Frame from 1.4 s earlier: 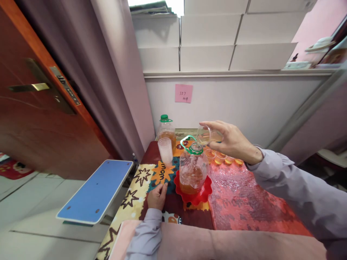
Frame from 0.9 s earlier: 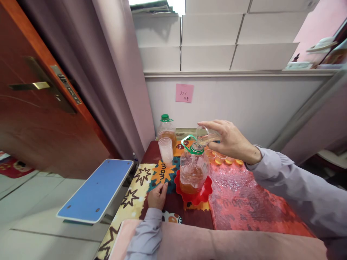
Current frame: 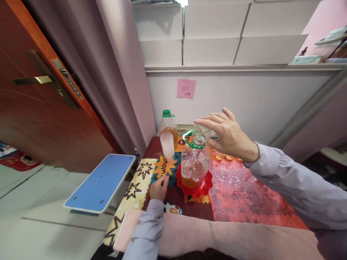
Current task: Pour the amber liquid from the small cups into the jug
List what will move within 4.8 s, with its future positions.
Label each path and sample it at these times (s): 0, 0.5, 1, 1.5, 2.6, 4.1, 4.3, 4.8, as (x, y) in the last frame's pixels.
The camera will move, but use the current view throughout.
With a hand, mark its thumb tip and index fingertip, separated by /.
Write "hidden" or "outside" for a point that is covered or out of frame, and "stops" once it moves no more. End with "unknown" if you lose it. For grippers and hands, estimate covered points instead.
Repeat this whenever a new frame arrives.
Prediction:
clear plastic cup (base of a growing stack): (205, 134) (215, 198) (177, 210) (170, 198) stops
small clear plastic cup: hidden (248, 157) (248, 157) (245, 152) (227, 131) (212, 132) stops
left hand: (168, 177)/(164, 188) (177, 189)/(173, 190) (188, 211)/(175, 200) (180, 199)/(168, 191) (180, 202)/(169, 194) stops
right hand: (210, 136)/(194, 123) (209, 204)/(217, 184) (199, 225)/(202, 194) (242, 154)/(252, 151) (222, 138)/(223, 122) (211, 136)/(202, 121) stops

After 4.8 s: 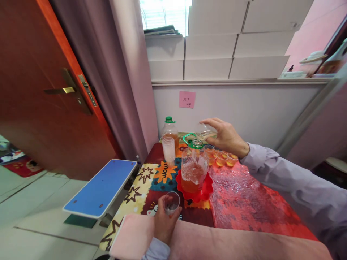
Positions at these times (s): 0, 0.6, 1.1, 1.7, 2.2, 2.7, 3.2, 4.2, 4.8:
clear plastic cup (base of a growing stack): (171, 203) (171, 202) (172, 202) (177, 208) (177, 209) (171, 200) (171, 201) stops
small clear plastic cup: (207, 132) (204, 133) (208, 130) (188, 201) (181, 204) hidden hidden hidden hidden
small clear plastic cup: (232, 160) (232, 160) (232, 160) (232, 160) (232, 160) (233, 157) (237, 158) (209, 131) (207, 131)
left hand: (179, 206)/(168, 198) (179, 206)/(168, 198) (179, 207)/(169, 198) (184, 210)/(175, 197) (183, 212)/(173, 198) (181, 203)/(168, 194) (180, 204)/(168, 194) (180, 207)/(170, 197) (180, 207)/(170, 197)
right hand: (209, 137)/(198, 125) (209, 137)/(195, 126) (209, 136)/(204, 121) (185, 208)/(191, 183) (183, 212)/(186, 190) (231, 160)/(240, 154) (232, 157)/(240, 157) (206, 138)/(205, 125) (207, 139)/(202, 125)

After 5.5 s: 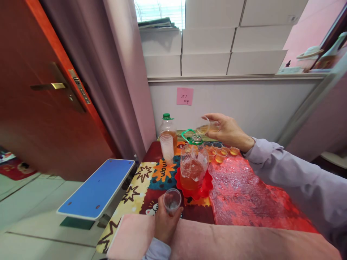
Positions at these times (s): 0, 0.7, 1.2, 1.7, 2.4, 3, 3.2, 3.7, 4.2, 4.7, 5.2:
clear plastic cup (base of a growing stack): (172, 201) (172, 200) (172, 200) (172, 201) (172, 201) (179, 209) (181, 210) (169, 200) (168, 199) (170, 199) (171, 200)
small clear plastic cup: (205, 126) (205, 126) (204, 126) (203, 128) (211, 123) (186, 204) (184, 208) hidden hidden hidden hidden
small clear plastic cup: (221, 155) (221, 155) (221, 155) (221, 155) (221, 155) (221, 155) (221, 155) (221, 155) (223, 156) (221, 149) (217, 147)
left hand: (180, 206)/(169, 196) (180, 206)/(170, 196) (180, 206)/(170, 197) (180, 206)/(169, 197) (181, 206)/(171, 197) (188, 213)/(178, 199) (186, 214)/(178, 200) (178, 203)/(166, 195) (178, 203)/(166, 194) (180, 203)/(168, 195) (180, 204)/(169, 197)
right hand: (209, 132)/(201, 119) (209, 132)/(200, 118) (210, 131)/(198, 119) (209, 133)/(195, 121) (213, 135)/(210, 115) (187, 210)/(188, 186) (186, 214)/(183, 196) (225, 161)/(230, 155) (218, 154)/(224, 152) (220, 152)/(220, 143) (220, 149)/(215, 140)

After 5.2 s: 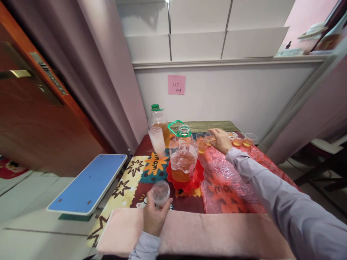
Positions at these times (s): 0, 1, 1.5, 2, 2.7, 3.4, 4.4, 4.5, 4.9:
clear plastic cup (base of a growing stack): (160, 194) (173, 200) (168, 197) (153, 194) stops
small clear plastic cup: (209, 139) (181, 191) hidden hidden hidden hidden hidden hidden hidden
small clear plastic cup: (202, 146) (202, 146) (202, 146) (202, 145) (209, 137) (197, 115) stops
left hand: (170, 198)/(159, 191) (180, 206)/(171, 191) (172, 202)/(163, 192) (164, 195)/(151, 192) stops
right hand: (212, 141)/(208, 131) (186, 199)/(191, 170) (187, 201)/(188, 177) (202, 149)/(209, 145) (203, 140)/(208, 135) (191, 123)/(194, 113) (192, 126)/(191, 113) (193, 126)/(191, 112) (192, 124)/(190, 109)

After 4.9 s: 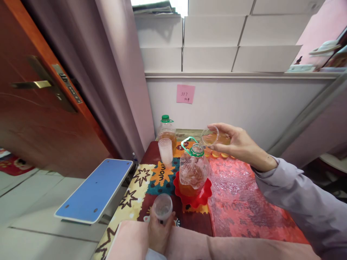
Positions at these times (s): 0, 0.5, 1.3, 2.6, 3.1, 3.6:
clear plastic cup (base of a growing stack): (163, 208) (163, 208) (163, 208) (162, 208) (174, 211) (177, 218)
small clear plastic cup: (214, 137) (213, 136) (211, 138) (204, 138) (217, 183) (184, 217)
left hand: (171, 210)/(159, 205) (171, 211)/(159, 204) (171, 211)/(159, 204) (171, 212)/(159, 206) (179, 218)/(167, 206) (182, 224)/(172, 208)
right hand: (209, 145)/(206, 128) (210, 144)/(205, 127) (215, 143)/(202, 128) (210, 142)/(194, 131) (212, 186)/(229, 152) (188, 226)/(191, 197)

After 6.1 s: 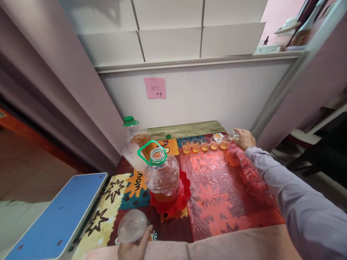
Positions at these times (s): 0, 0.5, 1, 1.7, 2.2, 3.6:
clear plastic cup (base of a growing stack): (133, 227) (141, 227) (149, 227) (146, 240) (133, 224) (136, 225)
small clear plastic cup: (234, 136) (231, 136) (212, 159) outside hidden hidden
small clear plastic cup: (225, 143) (225, 143) (225, 143) (225, 143) (233, 146) (190, 142)

